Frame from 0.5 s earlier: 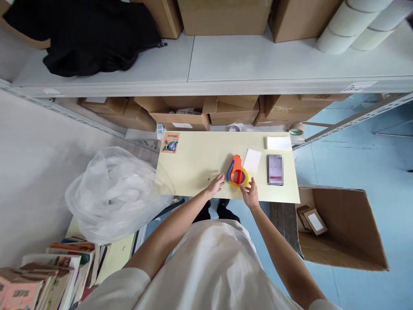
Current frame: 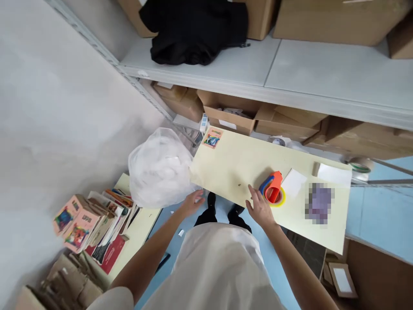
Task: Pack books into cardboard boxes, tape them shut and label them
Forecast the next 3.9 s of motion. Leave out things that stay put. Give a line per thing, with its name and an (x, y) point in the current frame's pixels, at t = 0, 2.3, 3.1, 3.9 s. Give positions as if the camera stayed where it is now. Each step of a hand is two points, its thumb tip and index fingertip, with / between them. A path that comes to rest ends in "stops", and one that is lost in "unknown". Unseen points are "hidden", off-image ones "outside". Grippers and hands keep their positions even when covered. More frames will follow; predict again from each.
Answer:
left hand: (207, 199)/(205, 192) (191, 161)/(191, 155) (196, 154)/(189, 147) unknown
right hand: (249, 201)/(247, 186) (248, 194)/(250, 189) (237, 183)/(239, 178) (211, 144)/(213, 142)

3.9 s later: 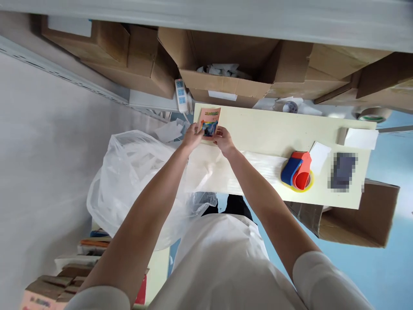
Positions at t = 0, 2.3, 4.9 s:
small pink picture book: (208, 123) (284, 173) (252, 162)
white foam wrapping sheet: (232, 171) (260, 173) (249, 165)
right hand: (211, 134)/(212, 129) (276, 184)/(272, 177) (247, 176)/(249, 166)

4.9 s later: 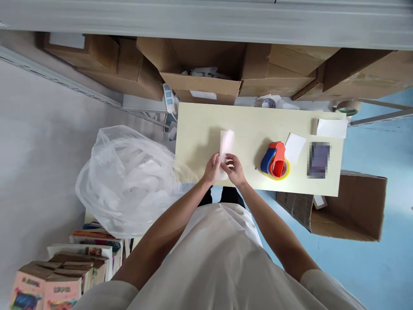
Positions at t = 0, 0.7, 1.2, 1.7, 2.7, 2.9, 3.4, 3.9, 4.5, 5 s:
small pink picture book: (226, 152) (215, 151) (190, 115) (186, 118) hidden hidden hidden hidden hidden hidden
white foam wrapping sheet: (225, 155) (216, 152) (192, 116) (189, 118) stops
left hand: (215, 154)/(223, 153) (204, 152)/(207, 158) (175, 119)/(184, 121) (181, 133)/(185, 132) (181, 233)/(181, 221) (163, 272)/(165, 256) outside outside outside outside
right hand: (222, 165)/(226, 157) (221, 161)/(220, 159) (196, 131)/(198, 123) (202, 146)/(205, 139) (219, 195)/(217, 187) (196, 219)/(195, 208) outside/(141, 308) outside outside outside

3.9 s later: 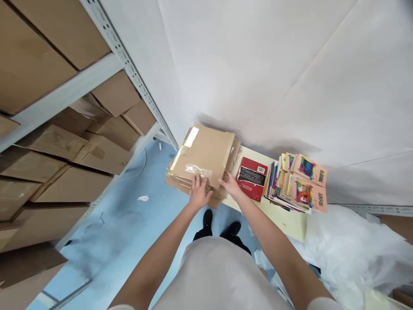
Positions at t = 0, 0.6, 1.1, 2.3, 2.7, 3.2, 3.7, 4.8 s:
small cardboard box with white label: (205, 155) (205, 153) (252, 187) outside outside outside outside outside
left hand: (210, 192)/(206, 178) (176, 177)/(175, 175) (222, 191)/(214, 179) outside outside outside outside outside
right hand: (217, 179)/(221, 170) (221, 176)/(224, 172) (341, 253)/(402, 254) outside outside outside outside outside

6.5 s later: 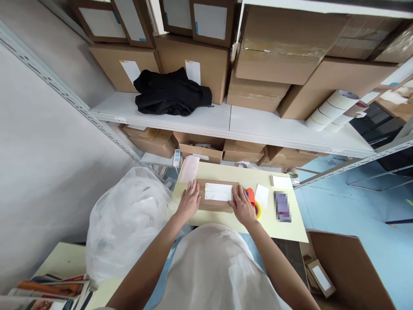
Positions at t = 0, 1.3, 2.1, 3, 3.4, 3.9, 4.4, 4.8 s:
orange and blue tape dispenser: (252, 201) (260, 192) (232, 189) (232, 190) (237, 191) stops
left hand: (199, 197)/(200, 185) (212, 203)/(214, 188) unknown
right hand: (231, 202)/(233, 189) (271, 190)/(272, 201) (235, 181)/(243, 190) (236, 184)/(244, 191) (238, 184)/(246, 193) (238, 185)/(246, 192) (238, 184)/(249, 193) (238, 184)/(250, 193)

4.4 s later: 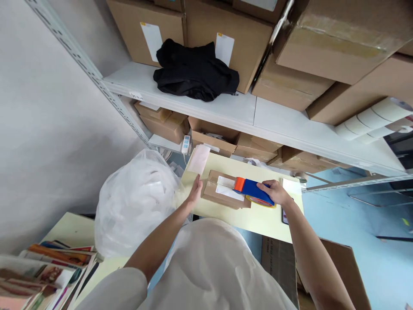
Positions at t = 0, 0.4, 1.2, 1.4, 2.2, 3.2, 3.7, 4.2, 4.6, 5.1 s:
orange and blue tape dispenser: (254, 192) (255, 190) (266, 199) (265, 200) (267, 204) (268, 211) (266, 216) stops
small cardboard box with white label: (225, 190) (230, 188) (236, 186) (238, 186) (238, 190) (240, 189) (233, 187) (229, 195) (229, 195) (234, 193)
left hand: (209, 180)/(206, 175) (217, 199)/(222, 169) (250, 213)/(252, 182) (254, 208)/(255, 183) (252, 210)/(253, 199) (249, 199)/(243, 180) (214, 187)/(209, 174) (215, 178)/(215, 179) (209, 217)/(207, 191) (206, 182)/(206, 181)
right hand: (256, 184)/(266, 193) (257, 183)/(267, 194) (272, 194)/(279, 202) (274, 196)/(280, 203) (263, 198)/(262, 198) (257, 215)/(266, 201) (244, 203)/(248, 189) (251, 193)/(245, 189) (241, 217)/(251, 203) (259, 198)/(257, 197)

